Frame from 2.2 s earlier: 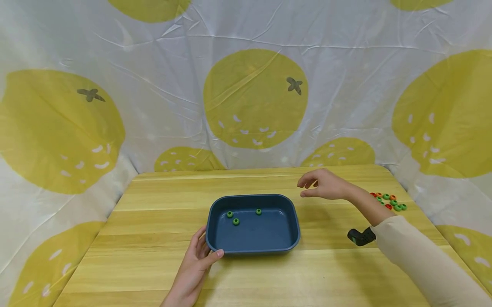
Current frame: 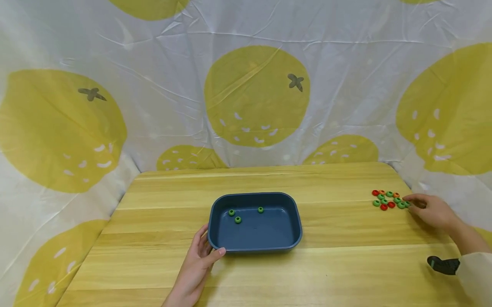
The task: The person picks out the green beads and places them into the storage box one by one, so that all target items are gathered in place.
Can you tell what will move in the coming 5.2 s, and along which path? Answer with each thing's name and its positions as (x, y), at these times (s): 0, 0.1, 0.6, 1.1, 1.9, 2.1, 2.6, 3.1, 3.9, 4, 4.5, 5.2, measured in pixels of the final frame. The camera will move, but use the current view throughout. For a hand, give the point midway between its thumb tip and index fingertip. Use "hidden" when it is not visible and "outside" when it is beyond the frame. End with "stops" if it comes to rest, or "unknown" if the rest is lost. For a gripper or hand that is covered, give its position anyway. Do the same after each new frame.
green bead: (407, 205) (407, 205) (407, 206) (401, 197) (369, 189) (362, 188) (350, 187) (339, 188) (314, 187) (310, 186) (293, 184) (268, 188)
right hand: (403, 203) (403, 205) (400, 206) (395, 198) (362, 190) (356, 189) (344, 188) (333, 188) (309, 189) (305, 188) (288, 186) (262, 191)

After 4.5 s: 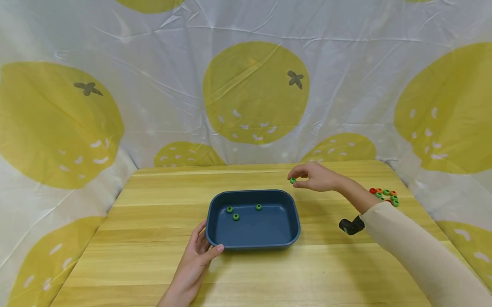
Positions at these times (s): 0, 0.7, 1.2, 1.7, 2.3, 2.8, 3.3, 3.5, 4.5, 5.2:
green bead: (292, 181) (268, 185) (247, 190) (234, 197) (230, 226) stops
right hand: (286, 183) (260, 188) (240, 192) (227, 197) (234, 194) (250, 187) (266, 183) (273, 182) (318, 171) (355, 168)

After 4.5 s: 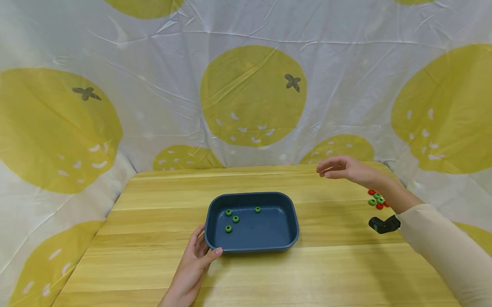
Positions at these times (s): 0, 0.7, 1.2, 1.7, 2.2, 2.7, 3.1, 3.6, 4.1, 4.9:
green bead: (394, 207) (394, 207) (394, 207) (394, 207) (394, 207) (394, 207) (394, 207) (392, 209) (393, 209) (392, 196)
right hand: (317, 174) (353, 171) (378, 179) (391, 194) (391, 199) (390, 201) (388, 202) (386, 208) (387, 208) (386, 196)

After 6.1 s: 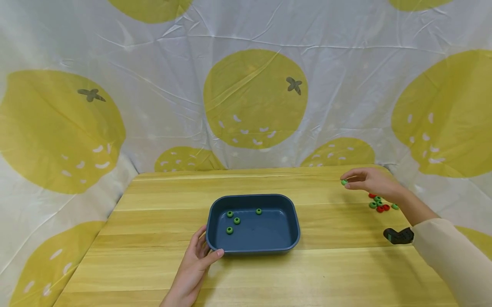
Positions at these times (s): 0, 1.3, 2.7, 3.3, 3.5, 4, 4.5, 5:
green bead: (344, 182) (290, 187) (241, 199) (238, 213) stops
right hand: (339, 183) (284, 189) (234, 201) (245, 198) (251, 196) (271, 191) (293, 185) (321, 180)

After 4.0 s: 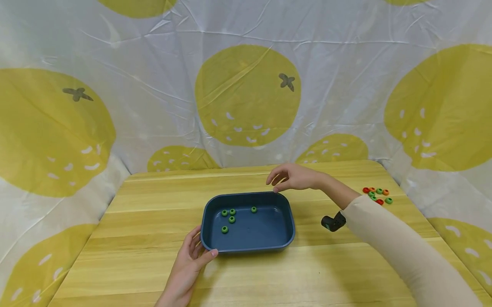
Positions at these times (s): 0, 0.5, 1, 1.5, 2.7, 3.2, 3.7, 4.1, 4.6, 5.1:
green bead: (388, 200) (388, 200) (388, 200) (388, 200) (388, 200) (388, 200) (388, 201) (387, 201) (389, 194) (374, 187)
right hand: (265, 189) (288, 182) (315, 177) (340, 175) (381, 190) (386, 198) (384, 201) (382, 203) (384, 195) (369, 187)

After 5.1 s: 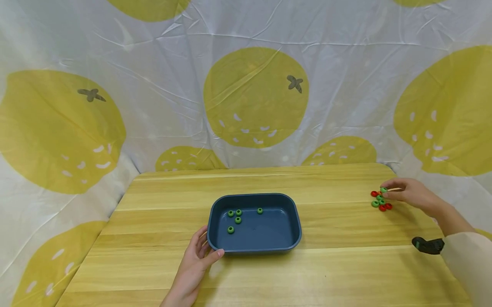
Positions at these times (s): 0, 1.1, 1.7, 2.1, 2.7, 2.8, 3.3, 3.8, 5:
green bead: (383, 190) (338, 185) (317, 185) (303, 188) (279, 192) (275, 193) (256, 194) (244, 214) (244, 214)
right hand: (377, 191) (333, 186) (312, 188) (298, 192) (274, 195) (270, 195) (251, 199) (242, 197) (265, 195)

